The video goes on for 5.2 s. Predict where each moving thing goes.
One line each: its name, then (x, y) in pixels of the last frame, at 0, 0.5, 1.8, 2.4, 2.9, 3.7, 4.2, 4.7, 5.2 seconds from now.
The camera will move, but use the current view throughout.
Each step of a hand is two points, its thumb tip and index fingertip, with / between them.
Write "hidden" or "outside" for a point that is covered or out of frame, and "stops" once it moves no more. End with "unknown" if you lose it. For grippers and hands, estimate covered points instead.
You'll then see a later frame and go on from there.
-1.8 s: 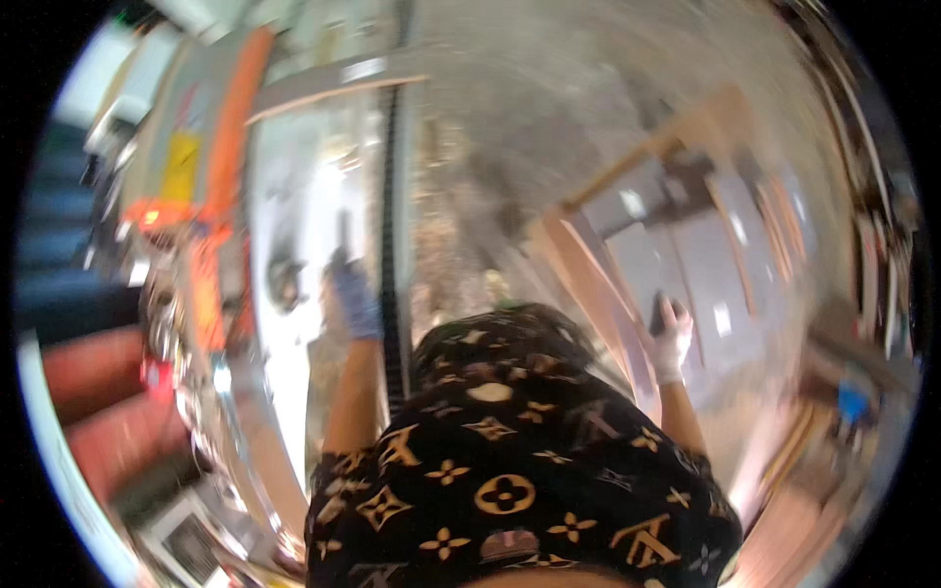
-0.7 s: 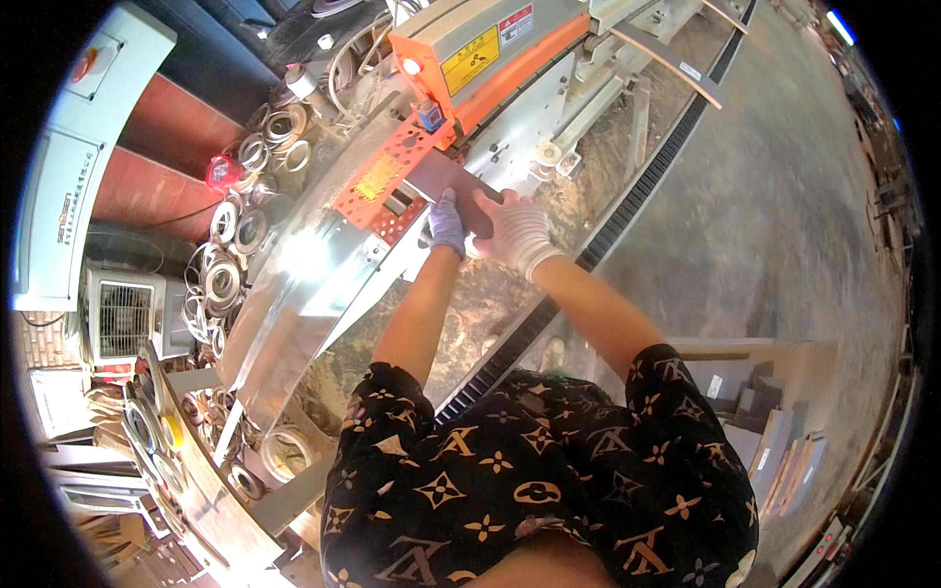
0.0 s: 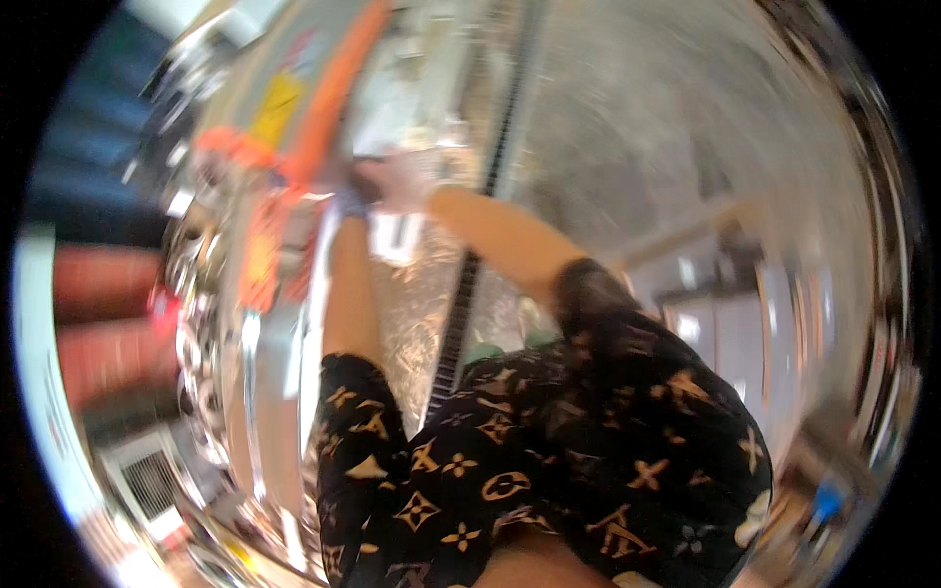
short narrow gray board: (350, 176) outside outside outside outside outside outside hidden hidden
small narrow gray board with label: hidden (730, 385) (340, 261) (334, 234) (363, 177) (514, 20) stops
rectangular gray panel with label: (715, 392) (715, 392) hidden hidden hidden (751, 374) (755, 380) (735, 373) (409, 357)
left hand: (341, 168)/(351, 165) (389, 254)/(382, 239) (352, 256)/(351, 252) (342, 234)/(351, 226) (359, 172)/(371, 169) (617, 326)/(619, 309) (640, 382)/(638, 369) (642, 358)/(636, 359) (385, 304)/(390, 293)
right hand: (380, 209)/(369, 173) (720, 379)/(745, 376) (408, 287)/(383, 237) (388, 263)/(366, 210) (396, 209)/(384, 159) (712, 416)/(756, 393) (736, 391)/(751, 394) (702, 372)/(713, 362) (553, 331)/(560, 292)

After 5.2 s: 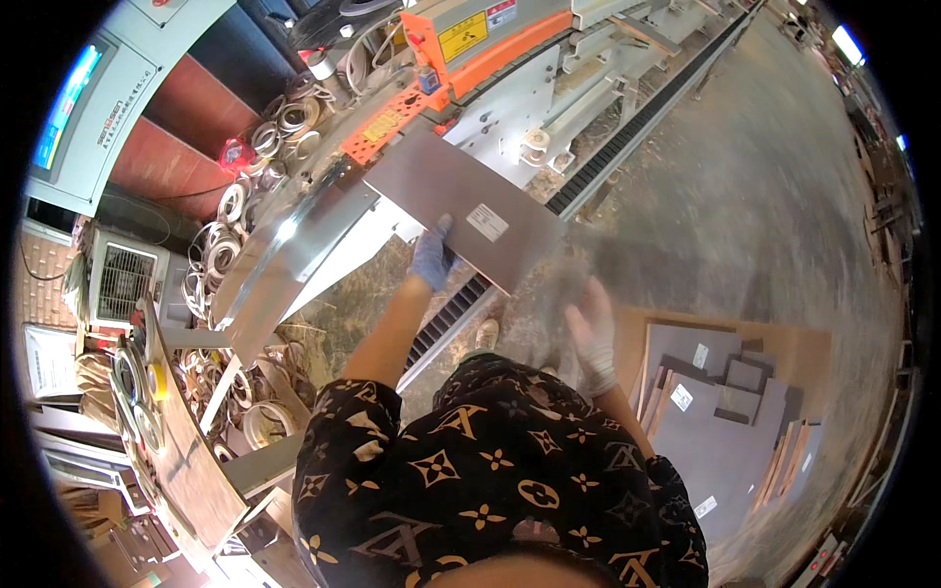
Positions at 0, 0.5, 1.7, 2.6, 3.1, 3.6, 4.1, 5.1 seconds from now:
rectangular gray panel with label: (463, 206) (460, 178) (657, 23) stops
long gray panel with label: (673, 441) (673, 441) (662, 456) (473, 202) (475, 185) (521, 145) (675, 63) (675, 63)
left hand: (446, 215)/(452, 214) (423, 165)/(431, 166) (671, 384)/(672, 361) (441, 198)/(442, 196) (431, 172)/(439, 174) (469, 122)/(482, 122) (615, 263)/(611, 235) (673, 354)/(670, 353)
right hand: (569, 309)/(590, 280) (590, 323)/(605, 304) (624, 523)/(634, 542) (541, 251)/(583, 237) (577, 291)/(594, 273) (666, 436)/(680, 437) (652, 502)/(657, 526) (618, 475)/(636, 482)

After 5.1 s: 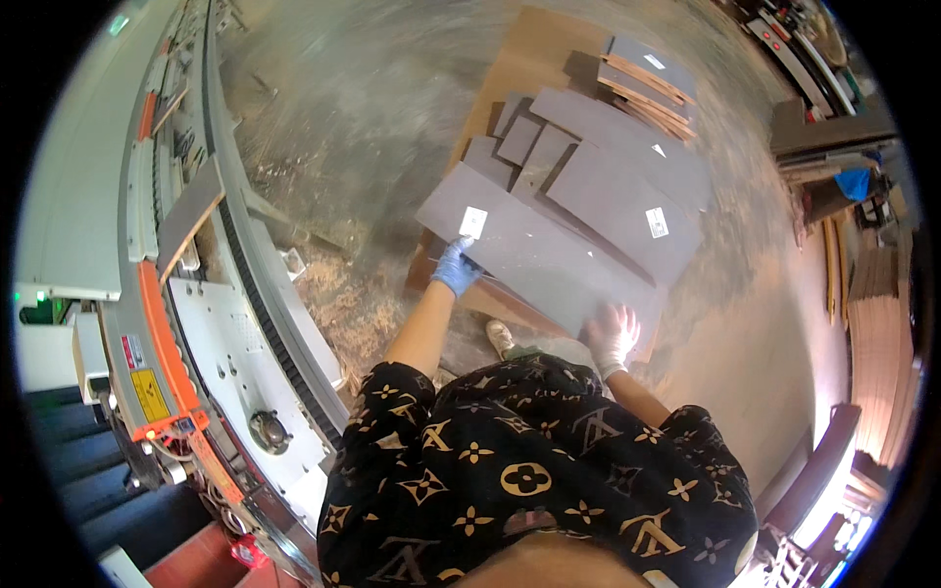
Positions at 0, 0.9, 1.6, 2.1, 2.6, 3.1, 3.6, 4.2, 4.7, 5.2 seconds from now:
long gray panel with label: (529, 262) (267, 440) (254, 360) (155, 124) stops
rectangular gray panel with label: hidden (553, 291) (553, 291) (578, 283) (469, 299) (247, 495) (225, 478) (212, 473) (210, 395) (185, 380)
rectangular gray panel with label: (620, 203) (620, 203) (620, 203) (620, 203) (620, 203) (620, 203) (620, 203) (620, 203) (627, 200) (613, 237)
left hand: (470, 239)/(474, 237) (269, 441)/(272, 435) (230, 394)/(234, 380) (512, 284)/(494, 256) (393, 303)/(381, 289) (298, 435)/(295, 433) (258, 447)/(262, 438) (250, 446)/(250, 433) (220, 373)/(225, 364) (382, 359)/(378, 360)
right hand: (590, 323)/(605, 303) (348, 407)/(319, 385) (513, 280)/(522, 244) (632, 322)/(659, 310) (565, 305)/(592, 286) (342, 400)/(326, 354) (385, 355)/(379, 346) (441, 324)/(439, 316) (601, 249)/(625, 210) (625, 261)/(648, 231)

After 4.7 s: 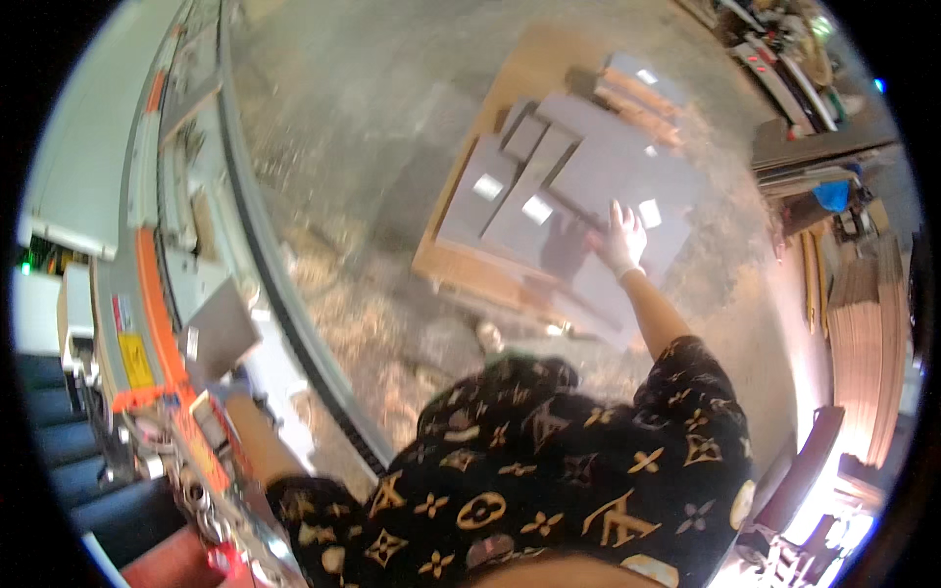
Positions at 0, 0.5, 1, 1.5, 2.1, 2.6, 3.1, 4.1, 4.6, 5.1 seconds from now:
rectangular gray panel with label: (221, 331) (238, 242) (238, 242) (238, 242) (238, 242) (238, 242) (238, 242) hidden hidden hidden
rectangular gray panel with label: (617, 191) (602, 226) (465, 294) (307, 415) (265, 395) (246, 349) (217, 163) (217, 163) (217, 163) hidden
small gray panel with label: hidden hidden (650, 227) (650, 227) (650, 227) (650, 227) (652, 222) (370, 359) (259, 416) (251, 410)
left hand: (213, 350)/(218, 342) (380, 346)/(375, 347) (456, 323)/(451, 323) (310, 426)/(307, 423) (260, 417)/(263, 409) (232, 377)/(244, 369) (297, 373)/(292, 360) (394, 373)/(380, 369) (270, 427)/(274, 420) (260, 419)/(262, 407)
right hand: (594, 237)/(616, 202) (615, 250)/(636, 225) (507, 300)/(504, 275) (502, 295)/(493, 278) (497, 297)/(492, 282) (562, 262)/(570, 239) (646, 239)/(666, 212) (522, 293)/(514, 289) (490, 303)/(484, 305) (501, 306)/(496, 308)

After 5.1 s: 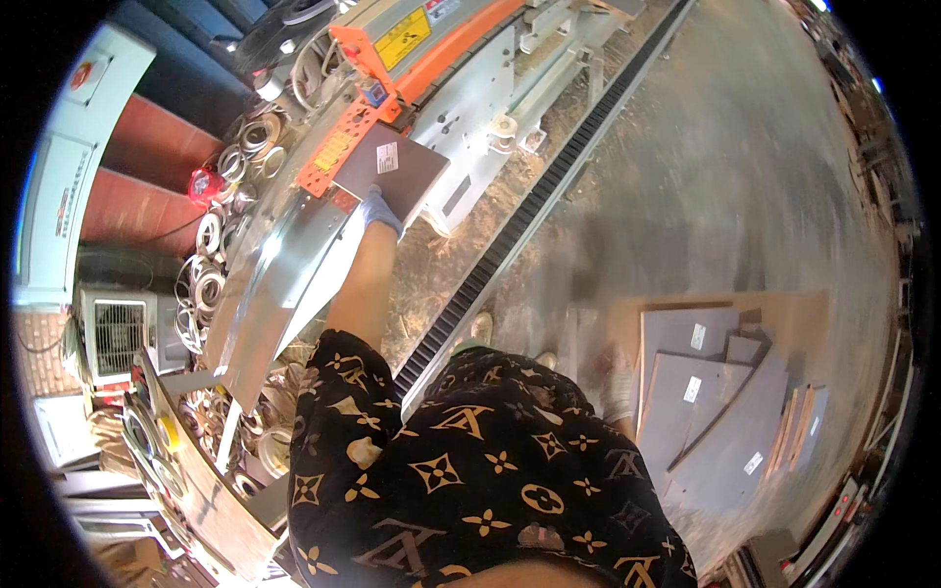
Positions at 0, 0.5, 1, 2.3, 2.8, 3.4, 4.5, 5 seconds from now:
small gray panel with label: (391, 169) (445, 107) (526, 71) (526, 71) hidden hidden hidden hidden
long narrow gray board: (734, 415) (748, 403) (708, 343) (472, 171) (528, 123) (651, 16) stops
long gray panel with label: (676, 419) (676, 419) (676, 419) (676, 419) (676, 419) (670, 426) (676, 394) (544, 261)
left hand: (378, 181)/(388, 178) (412, 123)/(422, 132) (534, 275)/(532, 246) (441, 147)/(438, 146) (469, 101)/(474, 104) (600, 368)/(594, 350) (625, 388)/(623, 381) (527, 288)/(521, 269)
right hand: (617, 346)/(609, 343) (705, 426)/(738, 429) (660, 384)/(690, 373) (586, 337)/(607, 309) (641, 393)/(675, 384) (659, 465)/(672, 473) (642, 376)/(657, 376) (625, 336)/(621, 326)

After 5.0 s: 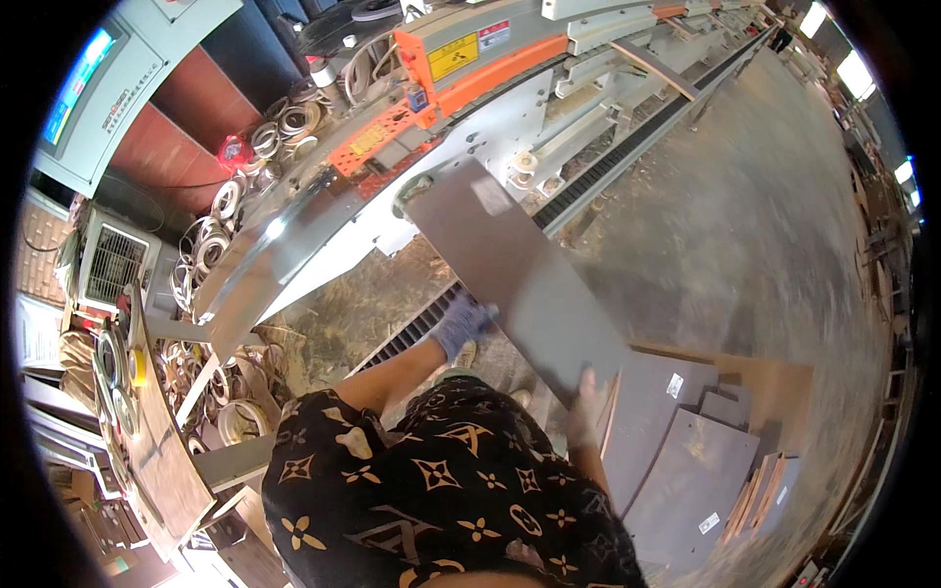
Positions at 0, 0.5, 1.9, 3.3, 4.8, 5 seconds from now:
long gray panel with label: (518, 279) (450, 211) (616, 139) (616, 139) hidden hidden
large square gray panel with label: (691, 488) (691, 488) (688, 492) (380, 238) (667, 201) (667, 201)
large long gray panel with label: (647, 419) (647, 419) (647, 419) (647, 419) (636, 449) (627, 444)
left hand: (499, 305)/(498, 289) (413, 197)/(405, 201) (570, 332)/(576, 314) (349, 249)/(363, 247) (534, 375)/(535, 366) (575, 440)/(572, 437)
right hand: (590, 369)/(589, 361) (534, 312)/(532, 309) (636, 527)/(631, 520) (526, 354)/(522, 349) (591, 507)/(639, 503) (563, 520)/(610, 503)

